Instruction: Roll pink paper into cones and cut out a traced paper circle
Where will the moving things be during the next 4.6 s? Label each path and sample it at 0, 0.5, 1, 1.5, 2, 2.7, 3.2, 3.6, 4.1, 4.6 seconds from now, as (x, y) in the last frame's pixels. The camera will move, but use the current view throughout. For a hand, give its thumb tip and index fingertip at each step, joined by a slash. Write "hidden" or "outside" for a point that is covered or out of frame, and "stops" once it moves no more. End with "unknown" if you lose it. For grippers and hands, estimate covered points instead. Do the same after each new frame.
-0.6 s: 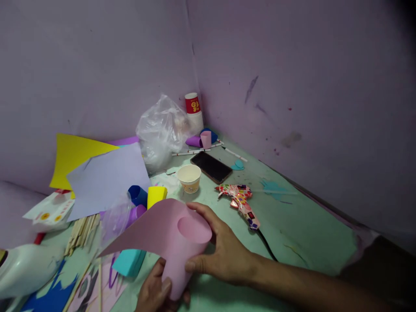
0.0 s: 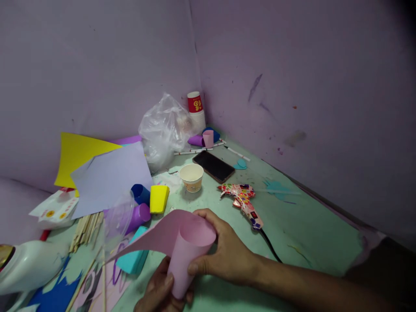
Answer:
pink paper sheet: (181, 247) (177, 240) (175, 245) (186, 250) (190, 228) (191, 234) (172, 265) (174, 281) (178, 273) (177, 281)
right hand: (186, 276)/(189, 221) (186, 269)/(190, 219) (190, 251)/(192, 219) (193, 240)/(192, 218) (192, 232)/(195, 228) (192, 238)/(197, 221) (182, 271)/(182, 229) (184, 280)/(175, 234) (189, 259)/(189, 258) (188, 264)/(188, 267)

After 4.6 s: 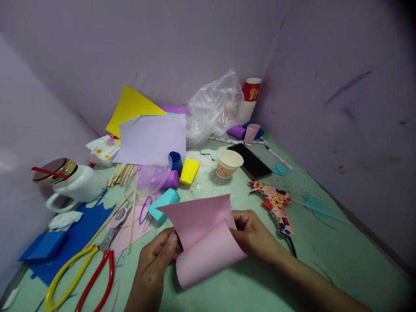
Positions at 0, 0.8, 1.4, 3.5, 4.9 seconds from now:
pink paper sheet: (205, 241) (200, 228) (202, 231) (218, 263) (204, 231)
left hand: (180, 232)/(188, 231) (196, 253)/(187, 234) (197, 250)/(184, 235) (215, 272)/(201, 249) (183, 244)/(175, 228)
right hand: (218, 232)/(214, 234) (224, 234)/(226, 237) (226, 229)/(230, 234) (231, 241)/(224, 263) (226, 226)/(229, 235)

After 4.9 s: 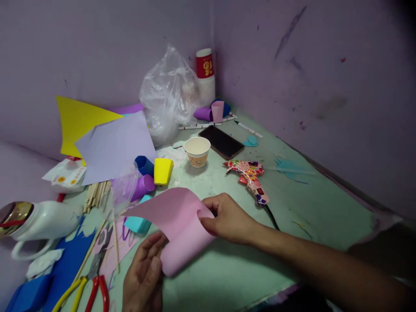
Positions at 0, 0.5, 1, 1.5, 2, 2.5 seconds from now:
pink paper sheet: (182, 230) (186, 241) (187, 241) (185, 236) (183, 234) (184, 221)
left hand: (160, 252)/(156, 236) (173, 253)/(164, 249) (184, 266)/(170, 246) (187, 263)/(173, 245) (182, 264)/(173, 243) (140, 272)/(154, 247)
right hand: (202, 218)/(206, 226) (192, 225)/(208, 232) (190, 224)/(208, 232) (197, 217)/(201, 225) (198, 220)/(206, 224) (195, 213)/(194, 210)

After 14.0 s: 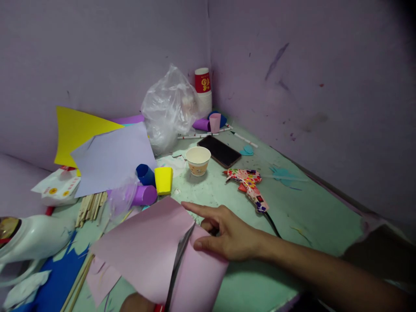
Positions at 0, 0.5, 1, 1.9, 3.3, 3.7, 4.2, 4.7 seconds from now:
pink paper sheet: (192, 269) (190, 272) (189, 268) (214, 276) (213, 281) (211, 282) (203, 275) (189, 284)
red and yellow scissors: hidden hidden (107, 243) (107, 248) (79, 258) stops
turquoise paper cone: hidden (166, 258) (166, 258) (166, 258) (166, 258) (155, 216) (128, 211) (128, 211)
purple paper cone: (145, 195) (145, 195) (145, 195) (145, 195) (145, 195) (138, 197) (109, 182) (109, 182)
pink paper offcut: hidden hidden (132, 217) (132, 221) (90, 220) stops
right hand: (195, 247)/(179, 204) (195, 235)/(190, 235) (199, 232)/(198, 233) (206, 248)/(209, 255) (204, 254)/(203, 263) (206, 253)/(202, 262) (203, 230)/(202, 236) (209, 252)/(205, 241)

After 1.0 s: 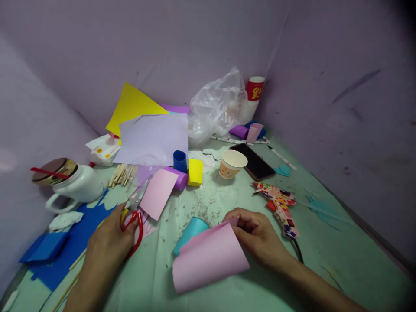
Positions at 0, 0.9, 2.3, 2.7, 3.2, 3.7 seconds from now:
pink paper sheet: (209, 258) (236, 275) (238, 278) (234, 279) (225, 270) (216, 271)
red and yellow scissors: (133, 208) (132, 211) (109, 211) stops
turquoise paper cone: (190, 234) (190, 234) (190, 234) (181, 200) (156, 186) (156, 186)
purple paper cone: (178, 179) (178, 179) (178, 179) (169, 177) (147, 157) (147, 157)
pink paper offcut: (159, 193) (158, 196) (132, 182) stops
left hand: (133, 214)/(128, 206) (124, 229)/(126, 216) (177, 241)/(175, 208) (178, 207)/(182, 187) (166, 241)/(177, 224) (176, 283)/(193, 259)
right hand: (225, 229)/(223, 229) (232, 246)/(232, 254) (231, 251)/(228, 258) (231, 250)/(226, 257) (231, 229)/(228, 234) (240, 250)/(237, 239)

